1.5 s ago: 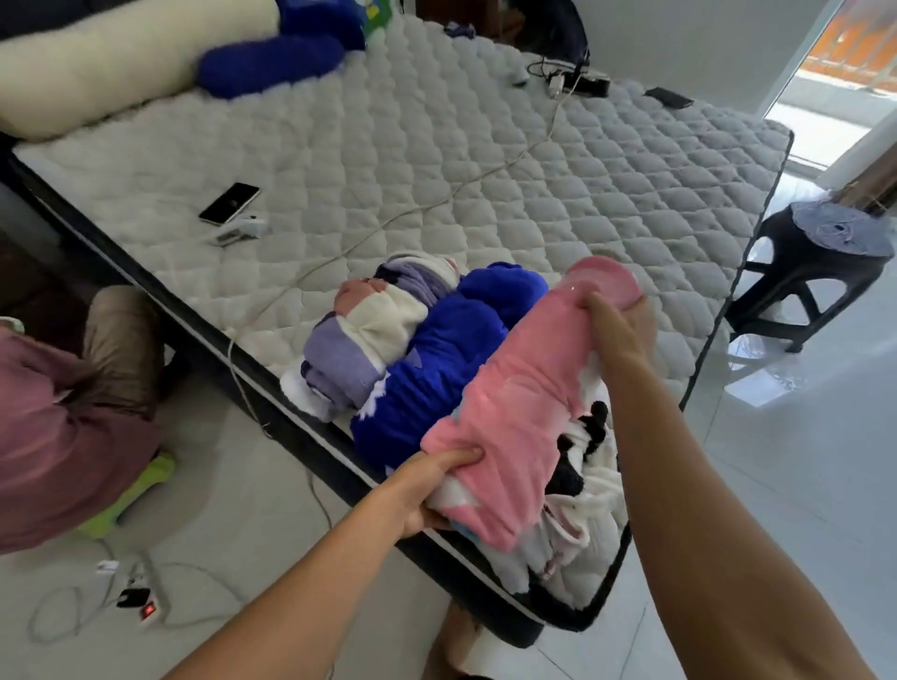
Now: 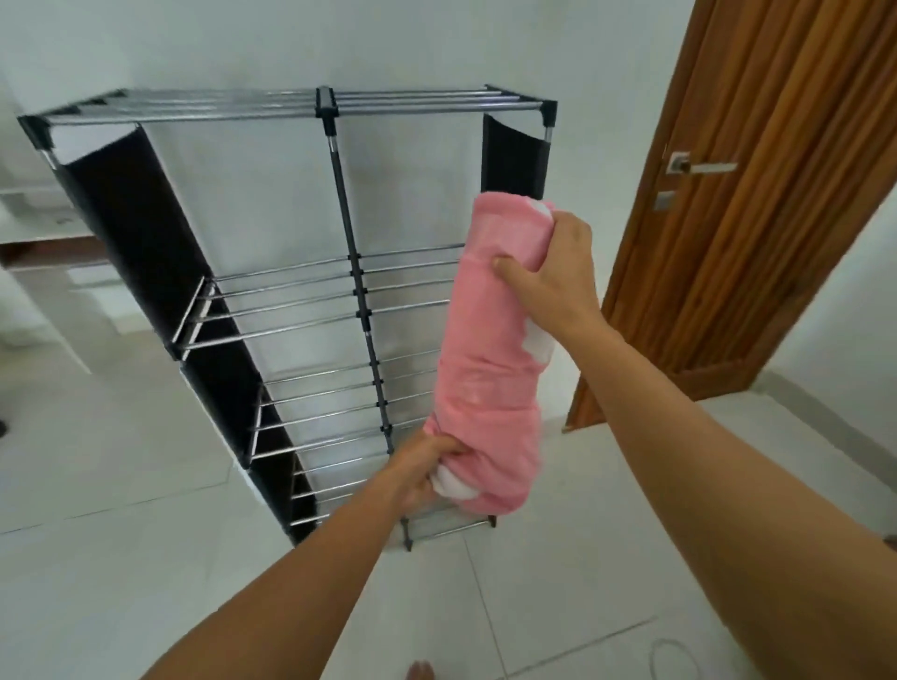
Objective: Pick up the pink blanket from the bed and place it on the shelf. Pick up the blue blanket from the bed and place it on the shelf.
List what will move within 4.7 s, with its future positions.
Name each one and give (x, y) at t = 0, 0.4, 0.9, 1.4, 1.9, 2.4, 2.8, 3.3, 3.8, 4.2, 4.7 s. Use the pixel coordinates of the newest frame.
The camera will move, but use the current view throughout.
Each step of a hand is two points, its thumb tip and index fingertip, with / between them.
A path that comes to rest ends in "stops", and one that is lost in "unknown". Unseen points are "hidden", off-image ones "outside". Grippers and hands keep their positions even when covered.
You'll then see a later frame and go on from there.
pink rolled blanket: (491, 353) (457, 245) (462, 244) (469, 242) (461, 230) stops
left hand: (477, 451)/(477, 429) (453, 318)/(451, 311) (466, 300)/(463, 280) (481, 277)/(461, 254) (527, 244)/(529, 247) outside unknown
right hand: (494, 249)/(541, 208) (451, 160)/(485, 129) (437, 192)/(464, 168) (455, 225)/(474, 204) (555, 242)/(554, 240) outside unknown

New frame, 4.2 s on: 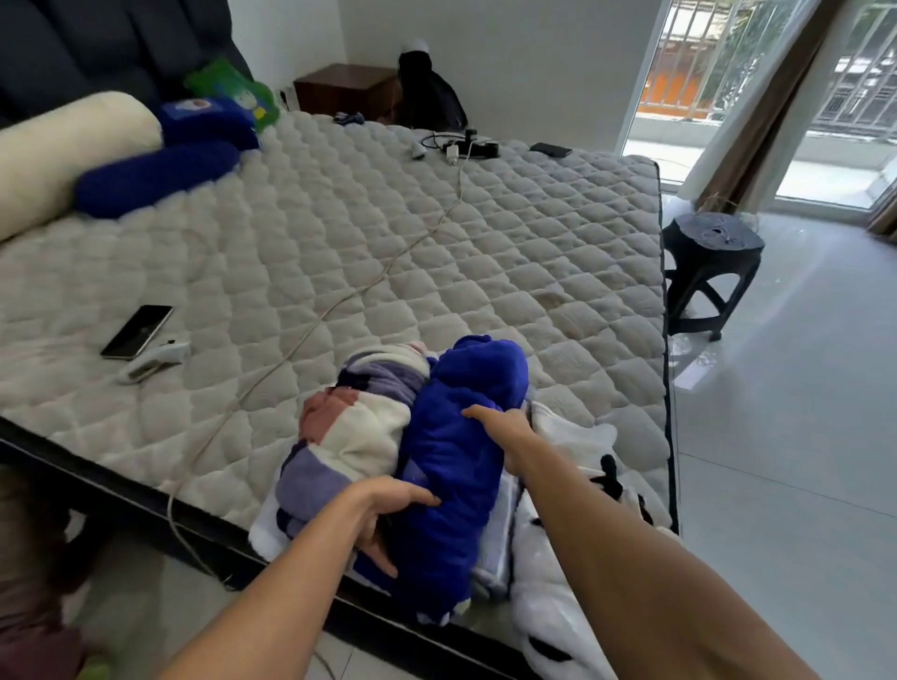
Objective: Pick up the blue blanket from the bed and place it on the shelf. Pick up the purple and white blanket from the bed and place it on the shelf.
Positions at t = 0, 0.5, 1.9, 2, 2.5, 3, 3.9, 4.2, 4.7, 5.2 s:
blue rolled blanket: (453, 470) (463, 444) hidden hidden hidden hidden hidden hidden hidden hidden
left hand: (441, 506)/(396, 504) (434, 526)/(410, 505) unknown
right hand: (457, 409)/(489, 414) (478, 417)/(489, 408) unknown

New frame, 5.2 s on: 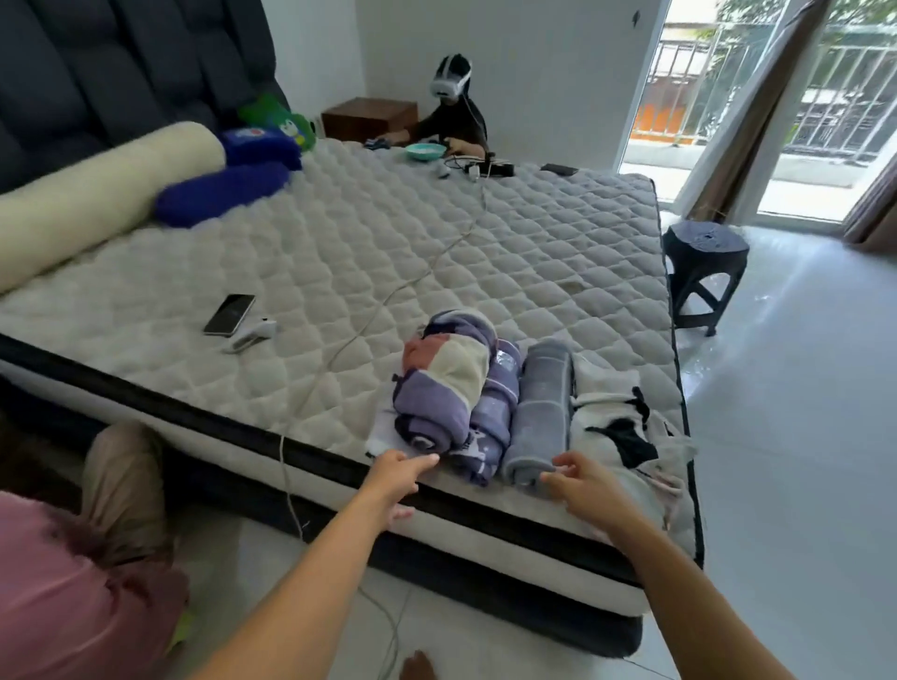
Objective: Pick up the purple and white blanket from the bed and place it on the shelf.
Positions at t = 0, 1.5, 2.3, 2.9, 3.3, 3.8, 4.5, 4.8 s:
purple and white patchwork blanket: (443, 379) (384, 354) hidden hidden hidden hidden hidden hidden
left hand: (440, 459)/(419, 463) (348, 380)/(353, 402) unknown
right hand: (538, 479)/(547, 473) (391, 278)/(400, 274) unknown

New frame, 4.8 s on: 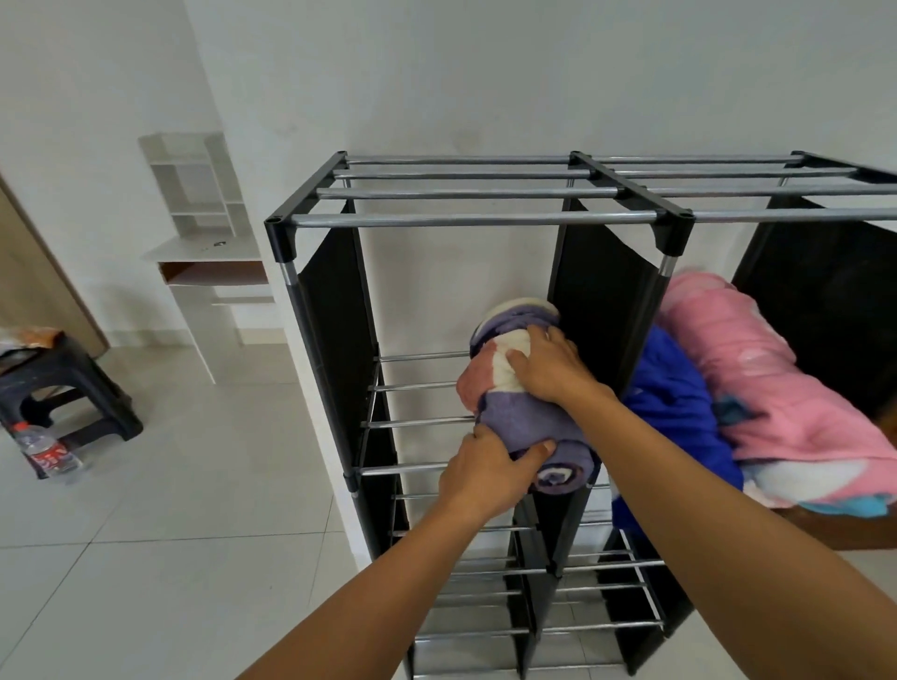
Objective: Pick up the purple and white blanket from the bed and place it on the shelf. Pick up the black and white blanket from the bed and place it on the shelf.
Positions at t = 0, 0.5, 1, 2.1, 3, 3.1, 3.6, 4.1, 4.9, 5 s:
left hand: (549, 439)/(505, 430) outside unknown
right hand: (511, 349)/(530, 323) outside unknown

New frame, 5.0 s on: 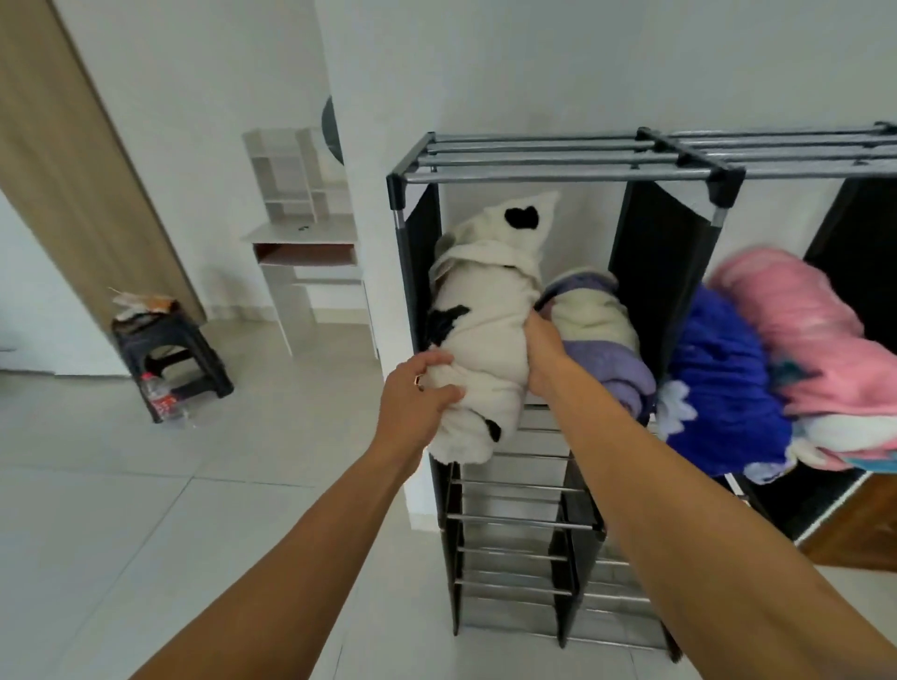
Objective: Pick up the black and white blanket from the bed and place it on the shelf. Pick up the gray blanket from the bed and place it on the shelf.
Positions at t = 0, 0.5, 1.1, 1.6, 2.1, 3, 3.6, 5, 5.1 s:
black and white blanket: (484, 329) (478, 350) (484, 345) (470, 350) stops
left hand: (461, 392)/(456, 360) (487, 382)/(472, 344) (486, 387)/(466, 331) (607, 375)/(590, 353) outside unknown
right hand: (520, 305)/(521, 313) (483, 307)/(519, 293) (487, 314)/(514, 299) (639, 368)/(644, 351) outside unknown

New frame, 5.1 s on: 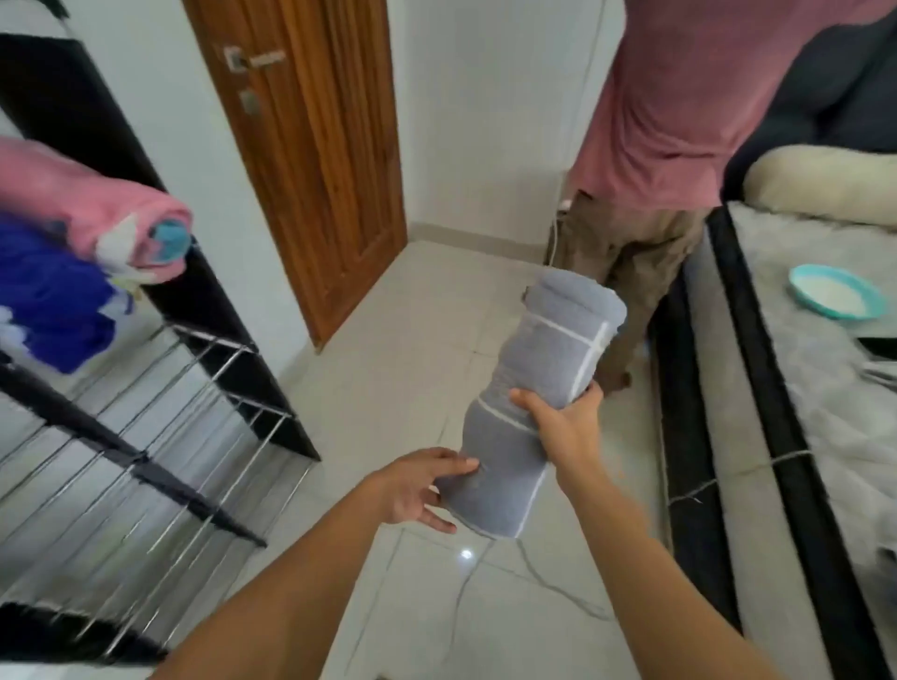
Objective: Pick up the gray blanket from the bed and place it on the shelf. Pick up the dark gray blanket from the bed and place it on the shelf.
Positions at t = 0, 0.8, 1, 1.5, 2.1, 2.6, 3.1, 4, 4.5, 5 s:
gray rolled blanket: (530, 404) (216, 355) (214, 340) (197, 325) (183, 313) (177, 329) hidden hidden hidden hidden
left hand: (477, 469)/(471, 472) (259, 408)/(257, 419) (255, 378)/(247, 393) (224, 348)/(192, 359) (254, 351)/(231, 348) (416, 397)/(400, 386) (723, 591)/(699, 563) outside outside outside
right hand: (509, 392)/(566, 375) (213, 366)/(246, 343) (192, 355)/(225, 332) (164, 327)/(166, 313) (224, 337)/(225, 326) (470, 400)/(480, 392) (822, 662)/(815, 654) outside outside outside

